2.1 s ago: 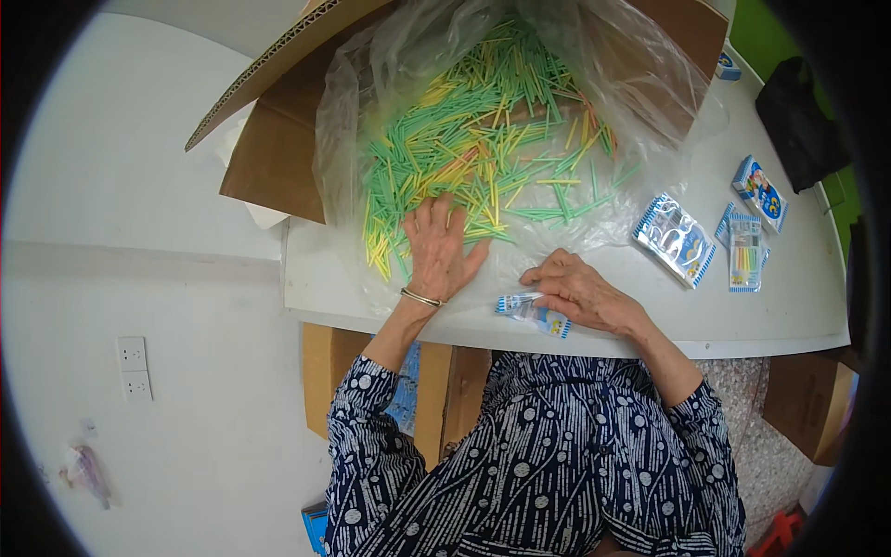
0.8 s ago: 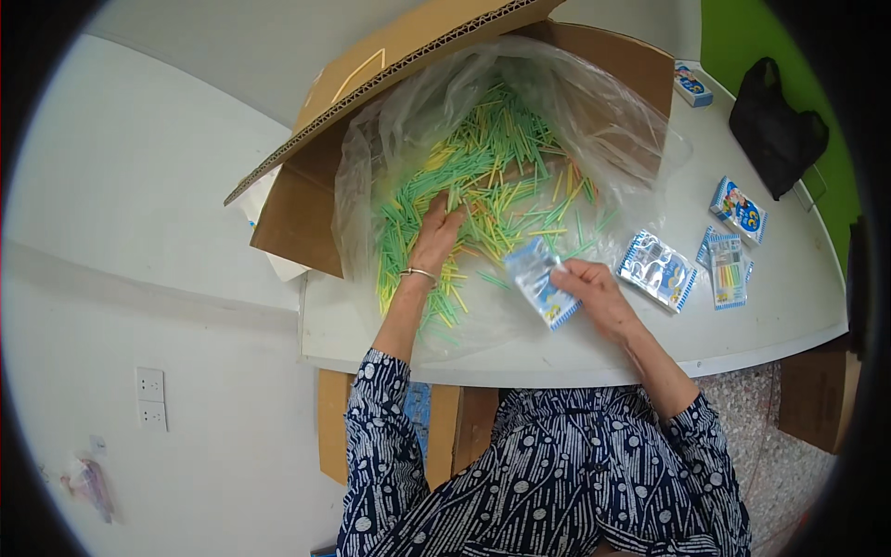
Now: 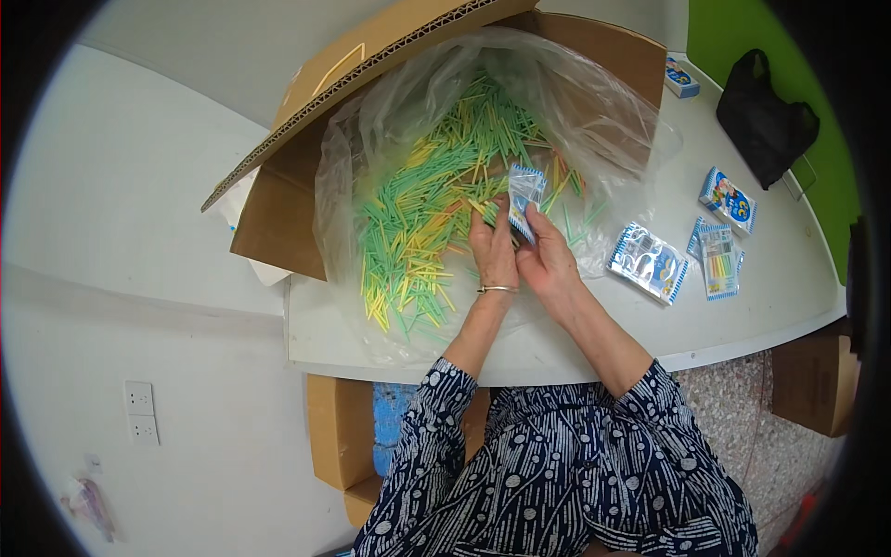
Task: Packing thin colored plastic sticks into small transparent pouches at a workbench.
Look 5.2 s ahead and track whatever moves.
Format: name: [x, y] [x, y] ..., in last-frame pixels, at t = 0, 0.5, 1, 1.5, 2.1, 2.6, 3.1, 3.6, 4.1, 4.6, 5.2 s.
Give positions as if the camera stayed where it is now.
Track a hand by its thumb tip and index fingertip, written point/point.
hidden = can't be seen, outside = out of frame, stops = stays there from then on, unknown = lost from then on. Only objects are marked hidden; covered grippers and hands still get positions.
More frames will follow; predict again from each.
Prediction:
blue-edged clear pouch: [525, 202] [534, 244] [547, 268] [547, 266] [548, 262] [553, 268] [669, 259] [717, 255] [722, 266] stops
blue-edged clear pouch: [649, 262] [649, 262] [649, 262] [649, 262] [649, 262] [649, 262] [649, 262] [649, 262] [647, 254] [639, 270] [531, 309]
bunch of colored sticks: [493, 216] [456, 194] [497, 210] [530, 252] [546, 272] [555, 275] [668, 271] hidden hidden hidden hidden
left hand: [503, 202]/[501, 193] [437, 171]/[456, 171] [490, 188]/[513, 194] [531, 236]/[532, 209] [540, 258]/[528, 227] [556, 262]/[549, 223] [567, 248]/[565, 223] [591, 281]/[590, 264] [594, 272]/[589, 245] [608, 270]/[607, 257] [493, 271]/[493, 249]
right hand: [532, 203]/[522, 203] [547, 236]/[541, 244] [559, 262]/[549, 269] [562, 266]/[547, 264] [562, 259]/[545, 255] [555, 290]/[548, 287] [671, 275]/[667, 274] [686, 263]/[702, 236] [660, 248]/[668, 234] [641, 278]/[649, 265] [552, 309]/[559, 303]

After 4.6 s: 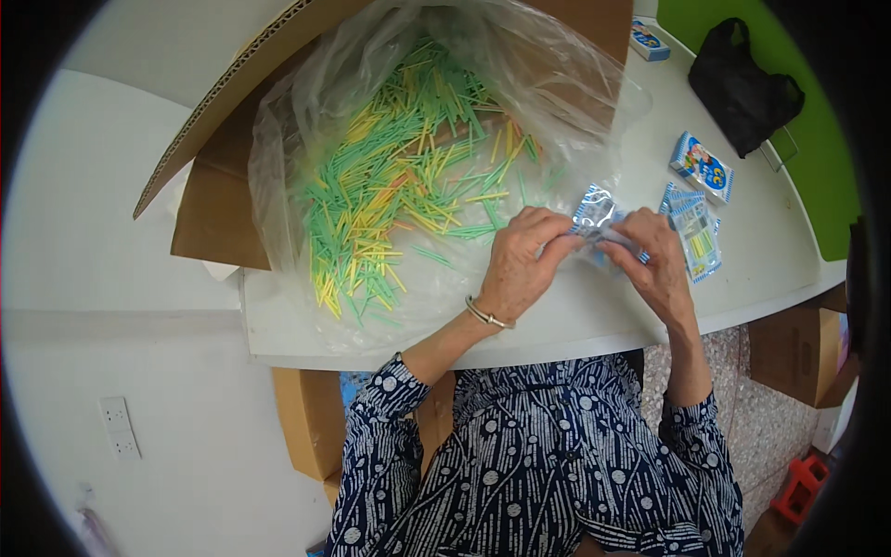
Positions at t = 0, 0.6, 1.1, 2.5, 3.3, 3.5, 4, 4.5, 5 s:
blue-edged clear pouch: [607, 241] [486, 287] [477, 297] [481, 299] [476, 296] [474, 259] [421, 137] [449, 116] [482, 179]
bunch of colored sticks: hidden hidden hidden hidden [407, 156] [403, 157] [472, 203] [446, 167] [438, 189]
left hand: [572, 241]/[570, 226] [445, 246]/[444, 222] [431, 222]/[426, 203] [394, 188]/[390, 177] [421, 155]/[437, 169] [426, 157]/[439, 168] [482, 194]/[491, 196] [460, 177]/[473, 180] [452, 179]/[456, 183]
right hand: [610, 248]/[618, 234] [512, 285]/[519, 277] [490, 298]/[494, 290] [487, 295]/[484, 289] [490, 294]/[488, 287] [492, 270]/[489, 271] [445, 132]/[434, 144] [479, 120]/[467, 129] [507, 181]/[498, 191]

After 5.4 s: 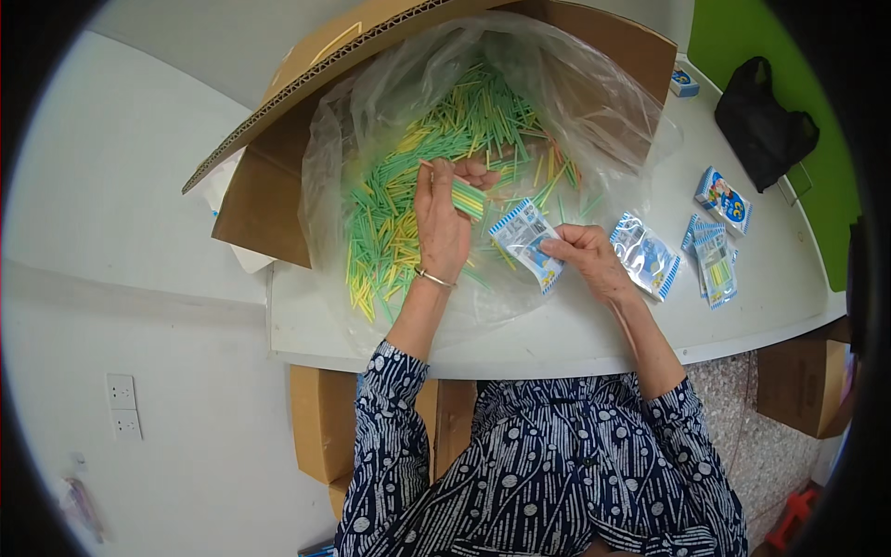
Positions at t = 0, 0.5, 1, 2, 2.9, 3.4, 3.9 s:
blue-edged clear pouch: [529, 244] [537, 260] [544, 256] [578, 255] [586, 279] [714, 261] [717, 261]
bunch of colored sticks: [461, 195] [499, 215] [535, 249] [580, 266] [585, 294] hidden hidden
left hand: [439, 159]/[460, 172] [483, 179]/[506, 188] [540, 236]/[535, 210] [492, 266]/[508, 253] [573, 249]/[577, 243] [579, 256]/[577, 247] [580, 264]/[578, 253]
right hand: [545, 244]/[537, 250] [555, 265]/[545, 266] [560, 262]/[550, 263] [582, 267]/[576, 278] [591, 290]/[590, 299] [710, 262]/[728, 242] [653, 247]/[660, 231]

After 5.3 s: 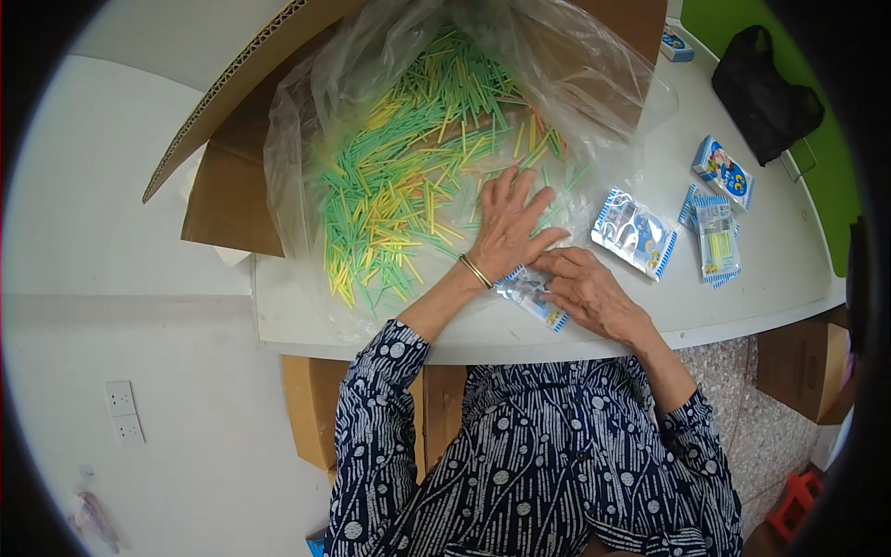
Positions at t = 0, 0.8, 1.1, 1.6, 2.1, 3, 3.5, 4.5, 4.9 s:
blue-edged clear pouch: [533, 297] [532, 296] [533, 295] [533, 294] [532, 294] [532, 294] [538, 260] [541, 259] [549, 258]
bunch of colored sticks: hidden hidden hidden hidden [407, 148] [436, 166] [419, 164] [470, 180] [489, 214]
left hand: [555, 229]/[546, 195] [468, 194]/[444, 163] [424, 182]/[406, 164] [413, 172]/[410, 158] [421, 148]/[419, 144] [444, 168]/[444, 159] [408, 147]/[416, 143] [444, 154]/[462, 150] [474, 187]/[489, 185]
right hand: [549, 301]/[558, 295] [551, 300]/[553, 293] [551, 298]/[552, 292] [550, 299]/[554, 293] [550, 300]/[557, 294] [552, 297]/[560, 292] [558, 264]/[560, 268] [554, 266]/[545, 273] [561, 268]/[549, 274]

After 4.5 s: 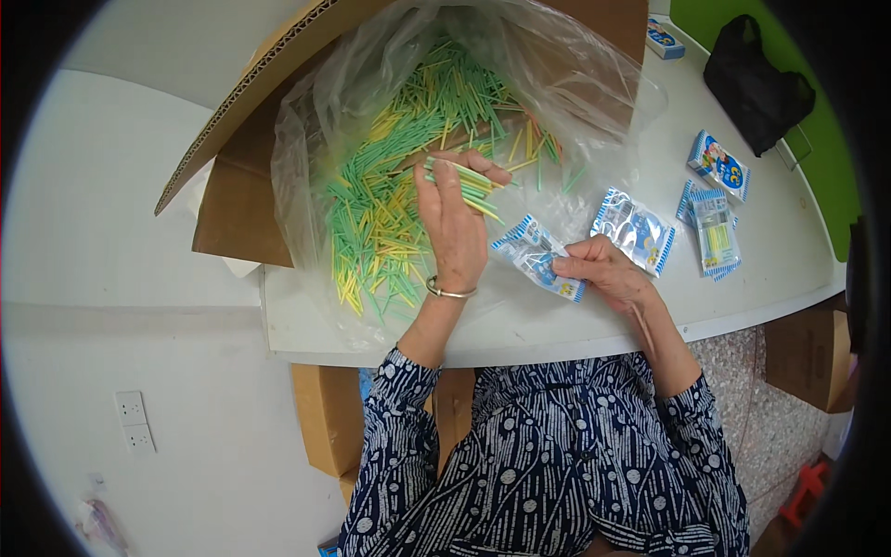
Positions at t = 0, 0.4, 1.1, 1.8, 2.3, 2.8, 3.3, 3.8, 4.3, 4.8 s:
blue-edged clear pouch: [540, 259] [548, 258] [552, 259] [554, 281] [552, 286] [551, 294] [554, 290] [555, 289] [552, 291] [547, 279]
bunch of colored sticks: [468, 185] [488, 217] [492, 221] [492, 251] [498, 259] [503, 269] [502, 260] [499, 266] [506, 266] [543, 282]
left hand: [442, 162]/[459, 157] [472, 192]/[487, 190] [487, 207]/[489, 196] [479, 239]/[486, 226] [485, 249]/[491, 232] [492, 263]/[492, 241] [487, 246]/[496, 234] [487, 256]/[493, 241] [496, 254]/[505, 241] [525, 256]/[524, 220]
right hand: [555, 266]/[546, 273] [561, 267]/[550, 274] [565, 272]/[557, 284] [564, 285]/[553, 288] [563, 288]/[552, 290] [559, 293]/[547, 289] [558, 287]/[552, 293] [561, 289]/[552, 294] [558, 291]/[549, 294] [554, 278]/[538, 273]

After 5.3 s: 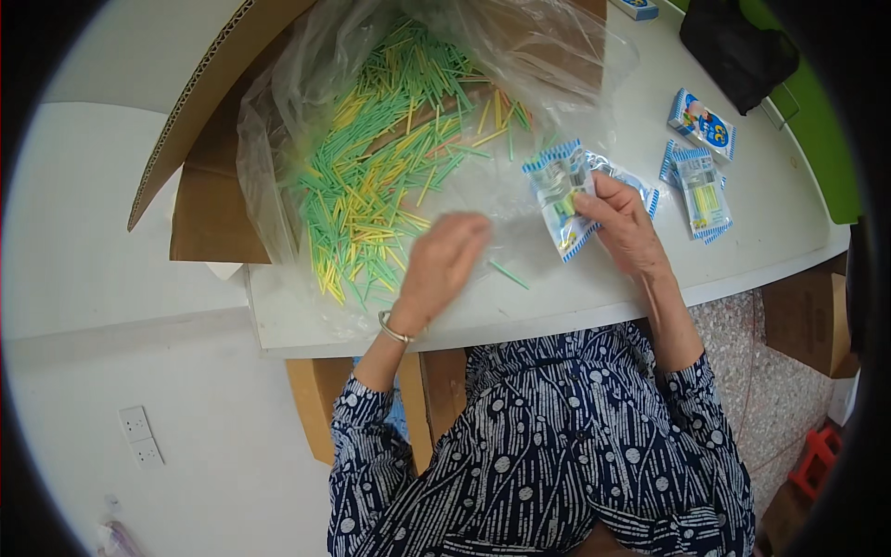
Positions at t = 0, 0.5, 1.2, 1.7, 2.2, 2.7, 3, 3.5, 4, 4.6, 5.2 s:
blue-edged clear pouch: [564, 198] [542, 208] [534, 233] [527, 222] [552, 226] [704, 191] stops
blue-edged clear pouch: [628, 188] [628, 188] [628, 188] [628, 188] [628, 188] [628, 188] [613, 192] [581, 207] [531, 247] [493, 270] [454, 328]
bunch of colored sticks: [562, 203] [543, 214] [533, 243] [531, 234] [554, 241] [706, 197] hidden hidden hidden hidden hidden
single green stick: [510, 274] [492, 232] [518, 204] hidden hidden hidden hidden hidden hidden hidden hidden
left hand: [485, 244]/[486, 218] [479, 269]/[492, 244] [503, 193]/[506, 189] [521, 217]/[511, 189] [542, 219]/[522, 169] [528, 233]/[524, 201] [542, 238]/[544, 212] [568, 220]/[557, 190] [514, 253]/[516, 240] [463, 267]/[460, 244] [382, 278]/[400, 243]
right hand: [572, 205]/[554, 194] [556, 213]/[544, 206] [542, 234]/[526, 225] [539, 223]/[527, 212] [565, 239]/[558, 242] [704, 198]/[719, 176] [630, 205]/[643, 180] [607, 222]/[612, 200] [545, 255]/[546, 240] [514, 260]/[524, 257] [460, 322]/[467, 313]

